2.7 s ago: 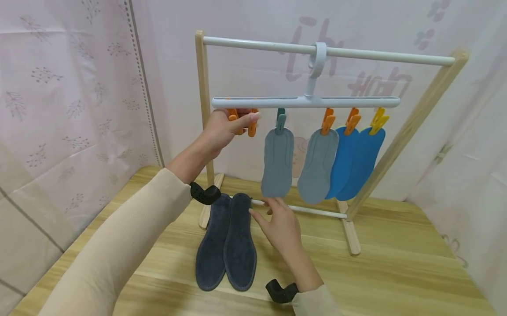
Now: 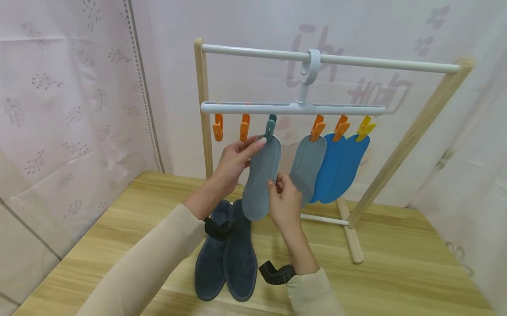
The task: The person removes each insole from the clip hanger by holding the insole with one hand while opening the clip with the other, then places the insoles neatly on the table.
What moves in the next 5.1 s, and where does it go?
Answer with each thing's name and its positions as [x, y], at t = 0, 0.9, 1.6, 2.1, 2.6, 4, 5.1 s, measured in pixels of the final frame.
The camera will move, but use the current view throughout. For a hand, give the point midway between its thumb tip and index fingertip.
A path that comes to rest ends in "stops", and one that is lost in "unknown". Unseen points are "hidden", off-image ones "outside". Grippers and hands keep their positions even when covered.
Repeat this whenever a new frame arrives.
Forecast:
light gray insole: [261, 177] [260, 177] [257, 177] [258, 177] [258, 178] [266, 214] [265, 241]
left hand: [270, 139] [277, 120] [279, 121] [283, 120] stops
right hand: [279, 181] [277, 180] [273, 179] [274, 179] [274, 179] [282, 207] [281, 229]

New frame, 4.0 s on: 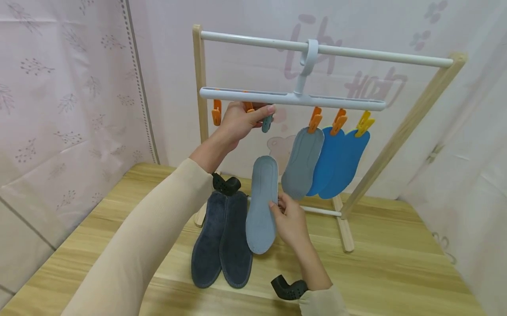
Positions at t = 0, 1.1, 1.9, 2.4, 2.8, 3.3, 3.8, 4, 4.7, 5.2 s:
light gray insole: [262, 205] [261, 231] [259, 234] stops
right hand: [278, 198] [276, 221] [274, 223] [271, 226] [273, 228] [276, 231] [278, 224] [283, 212] [324, 166] [311, 170]

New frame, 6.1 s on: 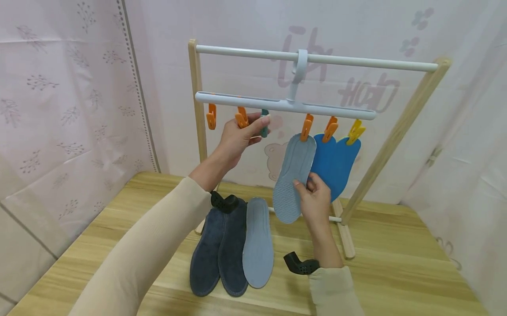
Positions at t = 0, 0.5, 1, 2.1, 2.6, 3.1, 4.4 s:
light gray insole: [295, 177] [296, 178] [298, 178] [292, 181] [292, 182] [292, 188] [285, 225]
left hand: [275, 118] [279, 128] [294, 143] [316, 121] stops
right hand: [306, 176] [307, 177] [308, 177] [303, 179] [303, 181] [304, 186] [297, 215]

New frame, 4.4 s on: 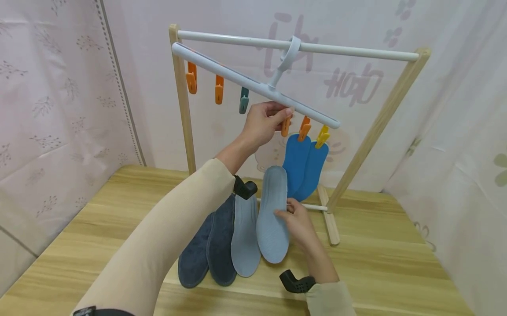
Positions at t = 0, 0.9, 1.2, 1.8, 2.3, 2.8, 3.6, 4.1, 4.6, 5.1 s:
light gray insole: [273, 215] [266, 228] stops
blue insole: [295, 165] [295, 165] [295, 165] [295, 165] [295, 165] [295, 165] [294, 169] [295, 173] [299, 177] [302, 179]
left hand: [300, 111] [300, 112] [299, 112] [301, 112] [301, 113] [300, 113] [301, 113] [302, 113] [308, 116] [322, 121]
right hand: [285, 205] [279, 217] [278, 220] [280, 222] [284, 216] [298, 191] [311, 170] [309, 173] [314, 171] [318, 175]

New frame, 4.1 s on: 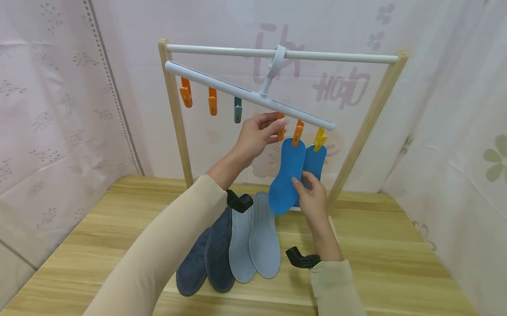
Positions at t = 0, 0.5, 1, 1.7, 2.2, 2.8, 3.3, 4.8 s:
blue insole: [288, 176] [292, 180] [294, 182] [293, 183] [292, 187] [292, 216] [282, 226] [280, 234]
left hand: [292, 118] [297, 120] [311, 124] [314, 124] [313, 123] [311, 124] stops
right hand: [303, 176] [307, 174] [311, 178] [310, 178] [308, 181] [307, 204] [296, 215] [295, 224]

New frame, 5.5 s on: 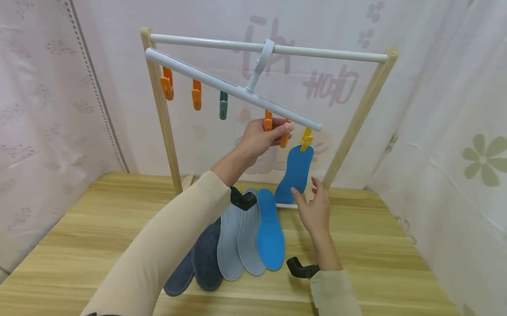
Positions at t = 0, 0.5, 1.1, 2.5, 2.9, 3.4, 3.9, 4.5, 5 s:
blue insole: [295, 176] [297, 175] [304, 180] [304, 184] [305, 185] [306, 186] [297, 207] [289, 221] [288, 225]
left hand: [298, 126] [304, 128] [308, 130] [330, 126] [332, 126] [331, 123] [331, 124] [336, 133] [333, 135]
right hand: [311, 183] [310, 182] [319, 179] [320, 180] [322, 180] [322, 182] [310, 197] [302, 207] [299, 211]

